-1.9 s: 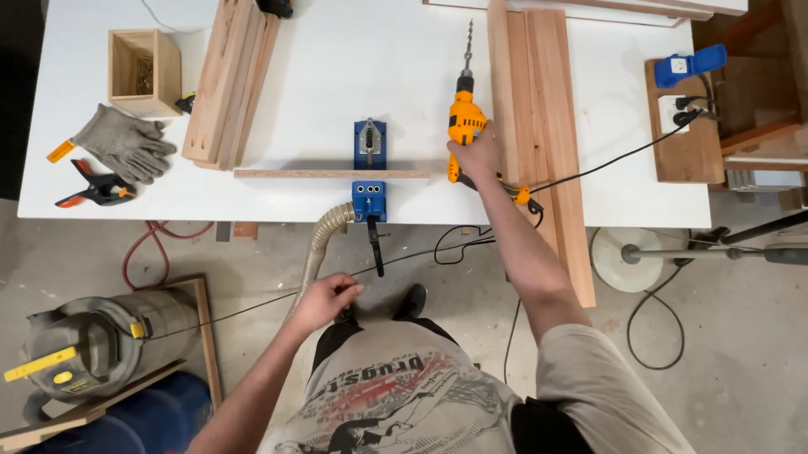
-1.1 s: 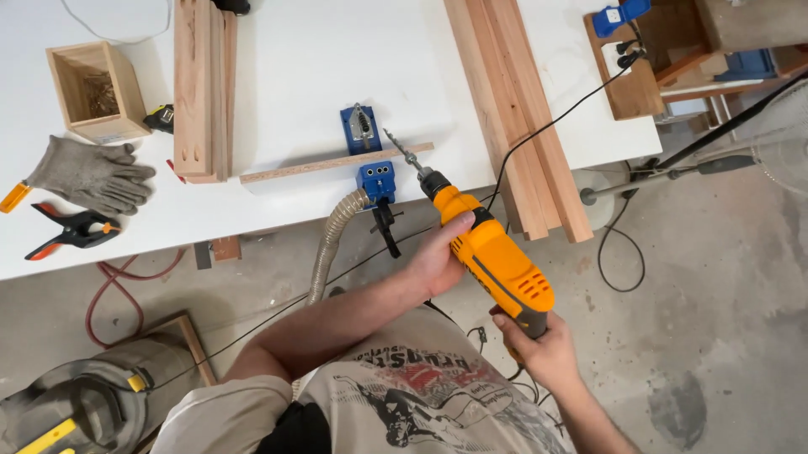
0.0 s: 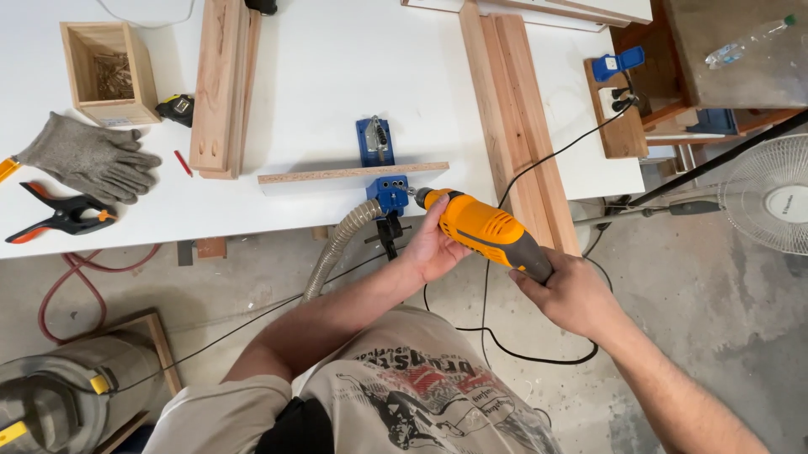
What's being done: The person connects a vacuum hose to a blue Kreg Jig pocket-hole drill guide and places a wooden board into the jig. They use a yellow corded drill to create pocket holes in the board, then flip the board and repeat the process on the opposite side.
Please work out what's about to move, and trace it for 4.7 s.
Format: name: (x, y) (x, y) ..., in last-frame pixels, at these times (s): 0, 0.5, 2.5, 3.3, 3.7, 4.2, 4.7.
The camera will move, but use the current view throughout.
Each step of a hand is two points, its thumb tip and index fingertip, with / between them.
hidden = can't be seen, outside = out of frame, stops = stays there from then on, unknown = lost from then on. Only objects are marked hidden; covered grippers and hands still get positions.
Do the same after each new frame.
yellow corded drill: (484, 230) (477, 206) hidden (530, 168) (514, 172) (511, 166) (503, 169)
white laminated board: (353, 174) (353, 174) (353, 174) (383, 153) stops
left hand: (446, 197)/(467, 208) (431, 179)/(465, 196) (222, 368)/(218, 367) (424, 145)/(420, 146) (426, 147)/(421, 146) stops
right hand: (524, 277)/(536, 282) (517, 248)/(526, 250) unknown

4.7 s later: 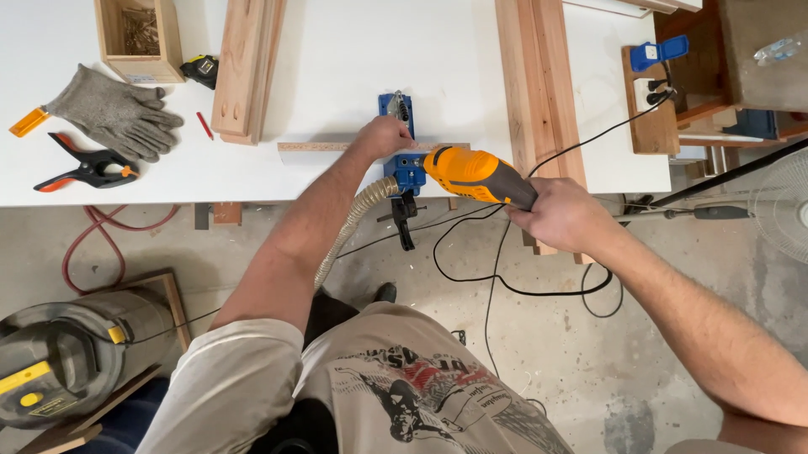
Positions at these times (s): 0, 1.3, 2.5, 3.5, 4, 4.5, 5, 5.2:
yellow corded drill: (473, 175) (467, 173) (588, 176) (573, 122) stops
white laminated board: (374, 148) (378, 150) (357, 150) (345, 157) (353, 158) stops
left hand: (417, 144)/(413, 144) (413, 142)/(414, 145) (407, 146)/(399, 145) (408, 145)/(397, 146) (309, 162)/(311, 148) (293, 162)/(301, 151) stops
right hand: (510, 209)/(524, 213) (507, 206)/(522, 195) (590, 213)/(574, 207) (576, 148)/(558, 163) (566, 152)/(581, 159) (390, 132)/(390, 107) (391, 109)/(399, 84) (425, 167)/(424, 144)

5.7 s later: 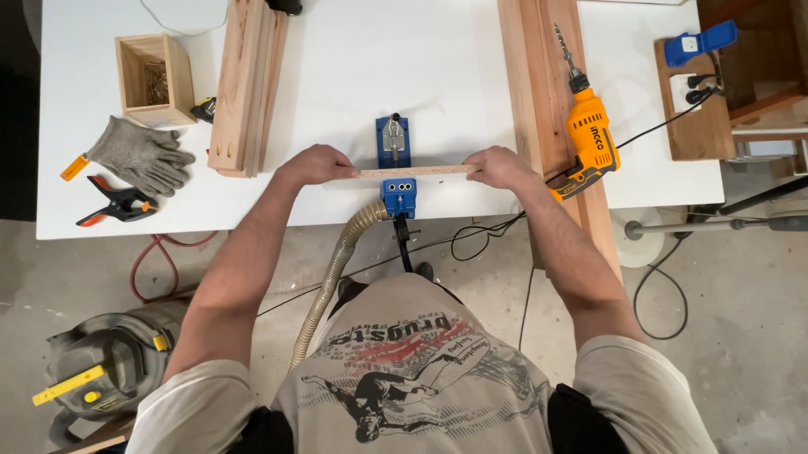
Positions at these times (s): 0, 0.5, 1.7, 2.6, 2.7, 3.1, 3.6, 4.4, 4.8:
yellow corded drill: (591, 134) (591, 134) (591, 134) (591, 134) (591, 134) (596, 132) (609, 134) (454, 302) (422, 271)
white laminated board: (399, 172) (415, 171) (427, 171) (434, 174) stops
left hand: (359, 174)/(354, 173) (374, 174)/(377, 172) (390, 176)/(387, 171) (390, 178)/(387, 175) (390, 177)/(386, 175) (391, 179)/(384, 176) (387, 177)/(380, 174) (402, 171)/(398, 171) (405, 169)/(402, 169)
right hand: (469, 178)/(462, 167) (476, 178)/(471, 165) (393, 118)/(387, 116) (554, 137)/(572, 136) (588, 170)/(604, 181) (590, 163)/(572, 172) (612, 167)/(595, 177) (483, 363)/(496, 383) (452, 327)/(469, 350)

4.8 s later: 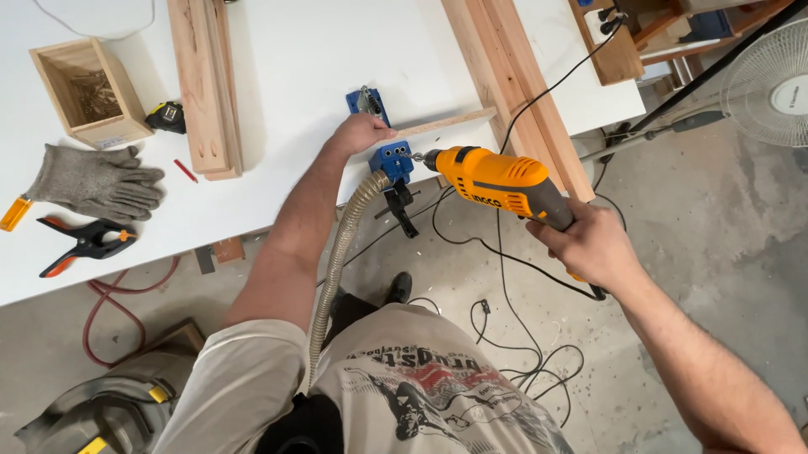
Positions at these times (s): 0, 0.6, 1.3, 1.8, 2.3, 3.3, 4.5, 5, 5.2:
yellow corded drill: (499, 183) (478, 163) (465, 153) (458, 156) (458, 156) (463, 151) (550, 75) (541, 77) (542, 75)
left hand: (397, 131)/(391, 134) (396, 132)/(391, 135) (397, 133)/(391, 137) (398, 132)/(394, 138) (399, 132)/(394, 143) (397, 132)/(392, 139) (407, 127)/(387, 147) stops
right hand: (530, 230)/(549, 245) (521, 200)/(536, 207) (500, 192)/(514, 205) (492, 191)/(511, 202) (488, 191)/(509, 198) (508, 180)/(519, 180) (563, 97)/(550, 99) (557, 94)/(537, 108) (557, 98)/(539, 110)

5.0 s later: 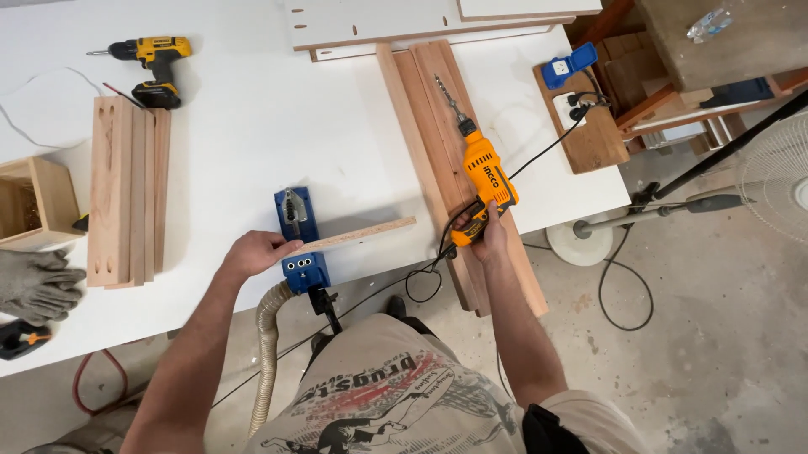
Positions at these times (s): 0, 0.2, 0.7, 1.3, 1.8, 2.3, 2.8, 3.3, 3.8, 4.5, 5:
white laminated board: (341, 238) (342, 237) (338, 235) (339, 230) (336, 235) (338, 236) (293, 210) (319, 300) (332, 326) (305, 327) (310, 298)
jig toggle clamp lever: (293, 209) (293, 209) (293, 209) (290, 203) (282, 185) stops
left hand: (301, 241)/(286, 258) (300, 240)/(285, 258) (289, 261)/(286, 251) (275, 254)/(290, 246) (272, 254)/(288, 248) (272, 255)/(280, 251) (235, 259)/(211, 242) (268, 317)/(278, 318) (284, 384)/(249, 316) (239, 408)/(228, 413) (282, 435)/(259, 410)
right hand: (491, 198)/(473, 209) (490, 204)/(477, 212) (476, 201)/(485, 202) (286, 217)/(292, 198) (271, 184)/(274, 172) (342, 243)/(348, 233) (341, 239)/(344, 231) (309, 332)/(313, 310) (322, 354)/(327, 333) (366, 280)/(345, 267) (350, 219)/(326, 230)

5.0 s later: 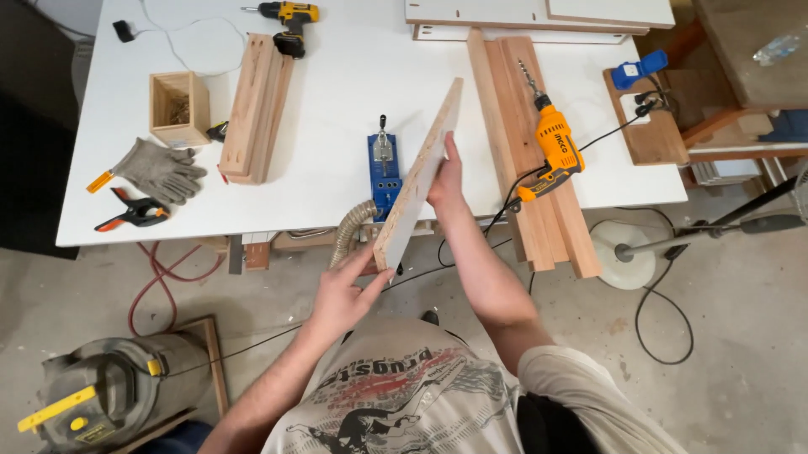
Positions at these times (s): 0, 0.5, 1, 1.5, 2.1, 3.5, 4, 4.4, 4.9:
white laminated board: (419, 179) (387, 167) (360, 172) (367, 181) (360, 184) (377, 184) (379, 182) (460, 134) (441, 82)
left hand: (389, 271)/(380, 239) (387, 271)/(369, 242) (361, 258)/(353, 269) (344, 272)/(339, 283) (346, 266)/(332, 270) (352, 268)/(345, 280) (348, 264)/(347, 277) (402, 236)/(395, 238) (380, 161)/(384, 140)
right hand: (452, 133)/(428, 144) (409, 108)/(390, 128) (389, 108)/(370, 118) (408, 100)/(400, 107) (416, 112)/(406, 111) (430, 125)/(424, 126) (441, 124)/(419, 130) (456, 146)/(462, 135) (426, 121)/(443, 100)

